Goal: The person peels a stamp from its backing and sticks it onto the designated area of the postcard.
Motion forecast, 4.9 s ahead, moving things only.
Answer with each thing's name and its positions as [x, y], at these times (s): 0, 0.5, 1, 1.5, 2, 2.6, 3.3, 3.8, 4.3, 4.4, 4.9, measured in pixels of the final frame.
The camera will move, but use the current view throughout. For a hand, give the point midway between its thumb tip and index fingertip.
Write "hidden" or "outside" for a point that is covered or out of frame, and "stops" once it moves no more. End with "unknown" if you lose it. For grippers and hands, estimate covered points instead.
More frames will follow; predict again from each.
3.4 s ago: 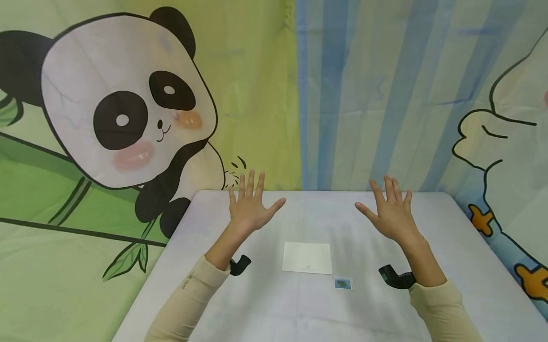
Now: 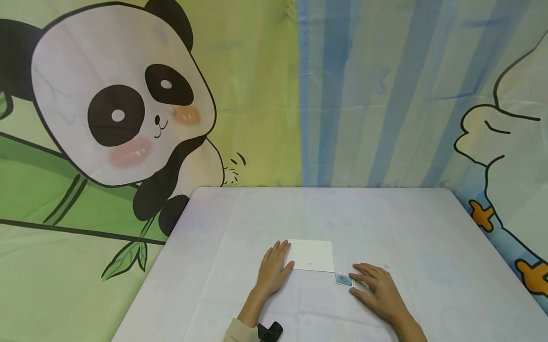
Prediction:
blue picture stamp: [343, 279] [343, 280] [343, 281] [344, 279] [346, 274] [345, 271] [334, 263] stops
right hand: [349, 285] [349, 285] [350, 286] [350, 283] [353, 277] [352, 277] [343, 271] [337, 270] [341, 263] [341, 262] [334, 263]

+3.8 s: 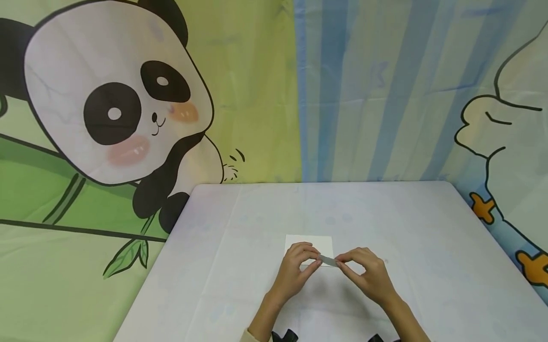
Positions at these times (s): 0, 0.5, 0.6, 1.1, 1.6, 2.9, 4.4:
right hand: [336, 265] [340, 258] [340, 257] [334, 258] [321, 265] [327, 262] [338, 256]

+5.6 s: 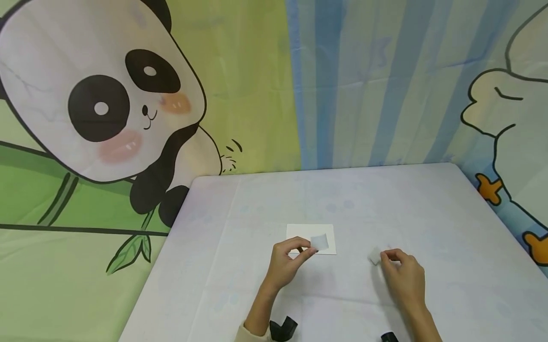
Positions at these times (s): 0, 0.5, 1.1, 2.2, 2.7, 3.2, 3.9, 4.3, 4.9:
blue picture stamp: [319, 242] [320, 242] [321, 244] [327, 248] [329, 247] [331, 245] [327, 243] [325, 230] [322, 227]
left hand: [313, 252] [314, 252] [315, 254] [320, 257] [317, 248] [319, 245] [316, 238] [317, 225] [314, 223]
right hand: [382, 256] [392, 262] [364, 249] [338, 250] [339, 250] [339, 251] [335, 244] [333, 232] [331, 229]

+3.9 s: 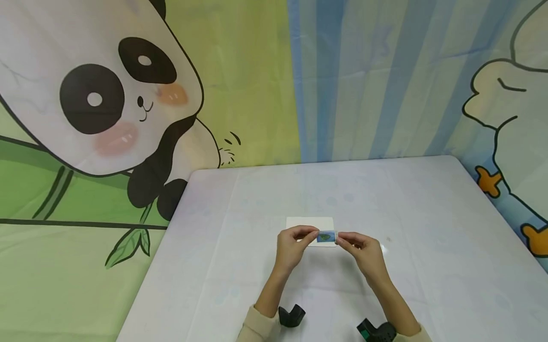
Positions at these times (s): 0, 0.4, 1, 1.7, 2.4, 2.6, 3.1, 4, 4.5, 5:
blue picture stamp: [326, 237] [325, 224] [322, 221] stops
left hand: [316, 232] [316, 219] [313, 217] [314, 218] [314, 218] [314, 219] [314, 218] [314, 218] [310, 214] [288, 219]
right hand: [335, 238] [333, 226] [330, 223] [330, 225] [330, 225] [330, 226] [330, 225] [331, 227] [333, 226] [315, 225]

